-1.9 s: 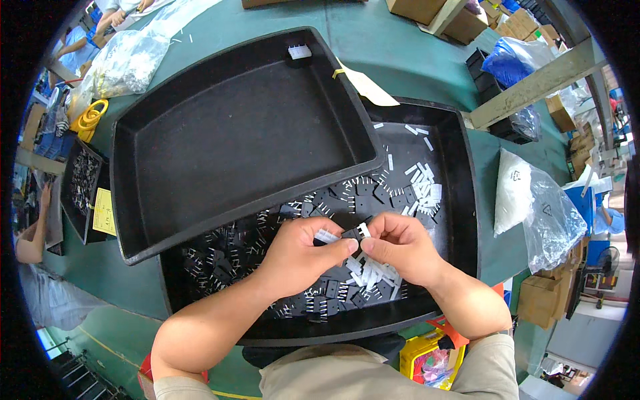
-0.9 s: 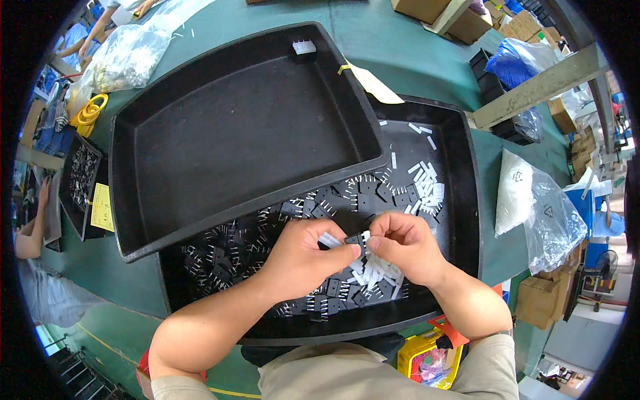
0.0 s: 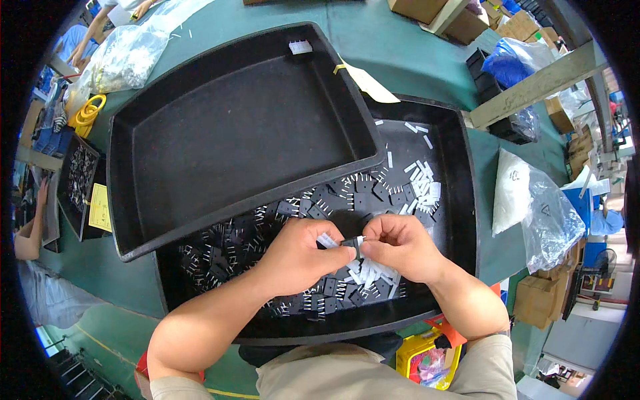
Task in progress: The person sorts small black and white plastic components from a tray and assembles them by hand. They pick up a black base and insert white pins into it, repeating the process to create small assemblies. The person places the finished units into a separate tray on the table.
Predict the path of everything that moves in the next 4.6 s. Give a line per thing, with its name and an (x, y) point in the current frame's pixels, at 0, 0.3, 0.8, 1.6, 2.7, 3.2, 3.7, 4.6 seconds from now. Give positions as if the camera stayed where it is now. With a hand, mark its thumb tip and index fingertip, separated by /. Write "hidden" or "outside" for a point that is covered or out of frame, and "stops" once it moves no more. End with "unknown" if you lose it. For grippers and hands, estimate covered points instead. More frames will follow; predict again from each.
bunch of white-sleeved components: (326, 241) (325, 230) (326, 226) (328, 219) (319, 221) (316, 219) (314, 224) (325, 240)
black base with pins: (351, 245) (359, 227) (341, 251) hidden hidden hidden hidden hidden
small white plastic sleeve: hidden hidden hidden hidden (342, 270) (346, 254) (364, 242) (372, 229)
left hand: (351, 253)/(341, 257) (348, 226)/(348, 243) (341, 218)/(356, 247) (343, 220)/(350, 218) (344, 224)/(339, 227) (341, 223)/(337, 226) (340, 226)/(336, 230) (353, 251)/(348, 253)
right hand: (363, 249)/(363, 245) (368, 238)/(366, 230) (351, 251)/(354, 239) (339, 303)/(333, 292) (354, 271)/(353, 263) (356, 265)/(359, 258) (373, 250)/(378, 241) (377, 234)/(379, 226)

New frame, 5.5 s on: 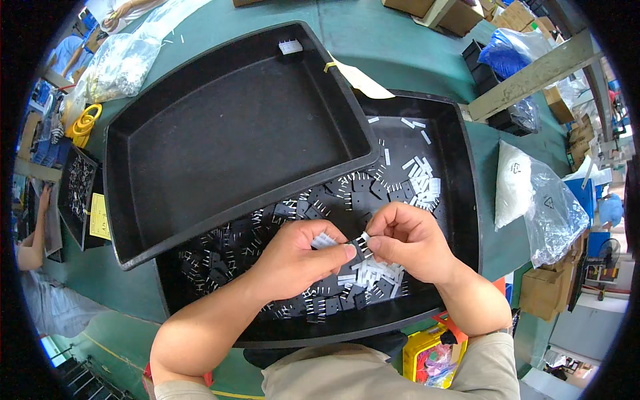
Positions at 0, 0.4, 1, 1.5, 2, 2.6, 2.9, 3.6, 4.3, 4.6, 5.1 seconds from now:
black base with pins: (356, 249) (353, 240) (355, 237) (353, 236) (354, 244) (352, 245) (350, 238) (352, 241) (353, 244) (351, 240) (351, 238)
left hand: (352, 251)/(346, 254) (349, 243)/(345, 248) (348, 238)/(344, 245) (347, 236)/(342, 243) (349, 246)/(342, 247) (349, 249)/(344, 252) (347, 242)/(340, 245) (348, 243)/(343, 247) (351, 249)/(343, 251) (347, 243)/(341, 246) (349, 238)/(344, 243)
right hand: (370, 244)/(372, 232) (364, 241)/(373, 225) (369, 228)/(370, 219) (366, 239)/(367, 243) (363, 246)/(365, 243) (359, 251)/(361, 249) (361, 244)/(362, 243) (359, 250)/(360, 247) (362, 246)/(362, 246) (361, 248)/(364, 247) (359, 246)/(361, 241)

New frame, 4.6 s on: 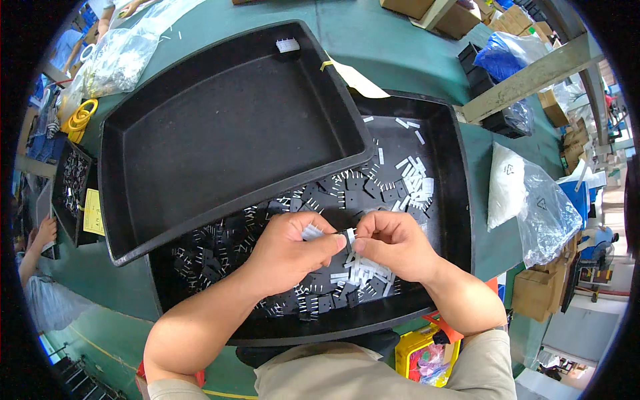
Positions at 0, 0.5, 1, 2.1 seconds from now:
black base with pins: (344, 238) (344, 236) (326, 252) hidden
small white plastic sleeve: (350, 232) (351, 230) (331, 246) hidden
left hand: (340, 241)/(334, 244) (341, 236)/(336, 241) (322, 206)/(347, 238) (357, 214)/(367, 216)
right hand: (354, 246)/(356, 245) (352, 244)/(354, 240) (343, 254)/(342, 234) (390, 224)/(396, 207)

